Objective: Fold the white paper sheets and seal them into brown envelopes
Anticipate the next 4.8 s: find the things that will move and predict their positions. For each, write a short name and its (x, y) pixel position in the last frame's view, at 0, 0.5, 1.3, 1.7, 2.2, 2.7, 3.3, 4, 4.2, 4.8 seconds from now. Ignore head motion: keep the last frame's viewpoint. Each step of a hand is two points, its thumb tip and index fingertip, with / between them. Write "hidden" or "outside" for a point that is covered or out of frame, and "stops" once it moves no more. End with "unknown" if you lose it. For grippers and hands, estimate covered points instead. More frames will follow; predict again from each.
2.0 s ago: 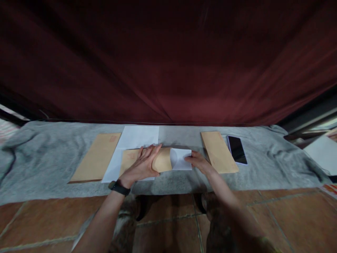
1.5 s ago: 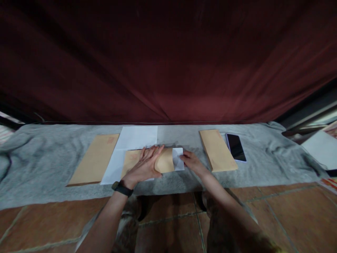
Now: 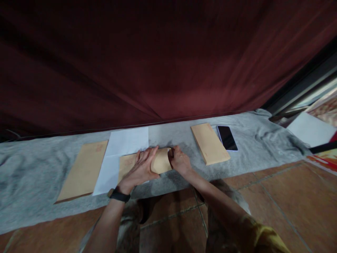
brown envelope: (146, 164) (154, 155) (166, 140) stops
left hand: (158, 175)/(157, 147) (158, 160)/(150, 140) (167, 159)/(163, 149) (166, 160)/(164, 152) (164, 160)/(163, 150) (161, 154)/(158, 149) (163, 154)/(160, 152) (163, 155)/(161, 153) (165, 156)/(162, 155) (169, 160)/(166, 147)

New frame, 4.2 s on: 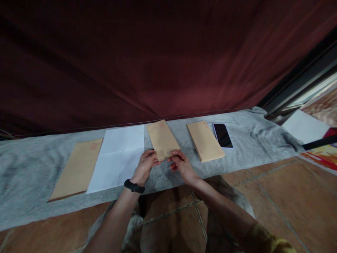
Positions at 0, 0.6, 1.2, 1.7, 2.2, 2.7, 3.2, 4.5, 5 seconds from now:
left hand: (160, 154)/(158, 152) (164, 158)/(161, 145) (163, 154)/(165, 153) (161, 154)/(161, 156) (160, 154)/(161, 156) (160, 153)/(161, 157) (160, 153)/(161, 156) (161, 157)/(163, 157) (162, 157)/(165, 155)
right hand: (172, 157)/(172, 153) (173, 159)/(173, 155) (172, 161)/(169, 154) (174, 156)/(170, 153) (174, 157)/(172, 155) (174, 156)/(172, 156) (173, 157)/(171, 157) (177, 157)/(172, 155) (176, 152)/(175, 147)

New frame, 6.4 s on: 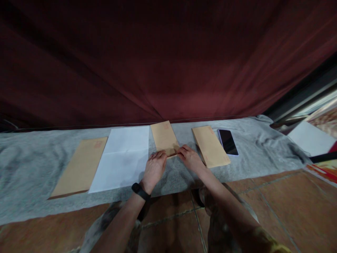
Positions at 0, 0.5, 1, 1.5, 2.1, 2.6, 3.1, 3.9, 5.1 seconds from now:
left hand: (166, 159)/(168, 158) (165, 160)/(169, 157) (176, 169)/(177, 157) (173, 170)/(176, 155) (174, 171)/(169, 156) (172, 172)/(166, 157) (164, 164)/(162, 153) (174, 153)/(171, 149) (170, 160)/(165, 164)
right hand: (179, 155)/(177, 154) (180, 153)/(178, 154) (175, 155)/(172, 153) (173, 170)/(172, 157) (175, 166)/(177, 154) (175, 166)/(177, 153) (172, 168)/(174, 154) (181, 158)/(176, 150) (184, 153)/(184, 157)

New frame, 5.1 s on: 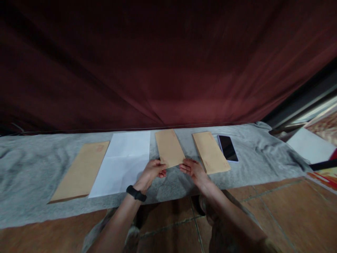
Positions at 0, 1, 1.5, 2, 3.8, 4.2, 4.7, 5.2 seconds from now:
brown envelope: (170, 148) (171, 146) (171, 146) (170, 145) (170, 147) (170, 146) (176, 140) (205, 143)
left hand: (170, 165)/(166, 169) (166, 166)/(162, 162) (169, 178)/(173, 165) (174, 169)/(176, 158) (164, 166)/(160, 158) (164, 164)/(159, 155) (177, 159)/(172, 154) (206, 158)/(202, 151)
right hand: (184, 158)/(184, 162) (169, 177)/(168, 163) (174, 172)/(172, 160) (176, 168)/(175, 157) (182, 162)/(182, 158) unknown

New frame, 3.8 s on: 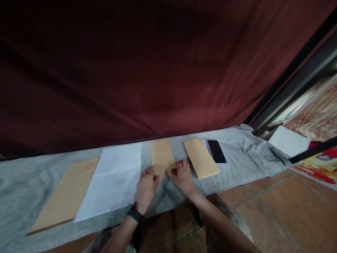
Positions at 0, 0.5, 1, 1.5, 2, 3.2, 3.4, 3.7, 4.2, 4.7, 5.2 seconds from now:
brown envelope: (162, 157) (161, 156) (167, 149) (195, 149) (200, 155) (197, 156) (197, 156) (197, 156) (198, 157) stops
left hand: (156, 177)/(153, 169) (157, 175)/(151, 166) (168, 168)/(164, 164) (196, 164)/(192, 157) (200, 167)/(193, 159) unknown

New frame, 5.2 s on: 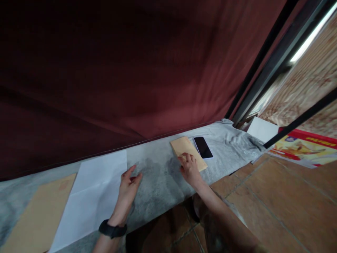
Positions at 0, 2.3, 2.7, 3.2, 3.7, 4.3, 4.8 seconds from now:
creased white paper sheet: (94, 190) (133, 176) (143, 179) (143, 179) (142, 170) (141, 164) (141, 166)
left hand: (141, 173)/(135, 167) (103, 183)/(104, 178) (115, 190)/(125, 172) (121, 194)/(132, 185) (122, 184)/(124, 186) (123, 181)/(122, 189) (124, 181)/(121, 187)
right hand: (182, 168)/(178, 159) (151, 175)/(153, 176) (161, 175)/(161, 172) (162, 169)/(163, 168) (161, 171)/(161, 171) (161, 167)/(163, 168) (161, 167)/(163, 163)

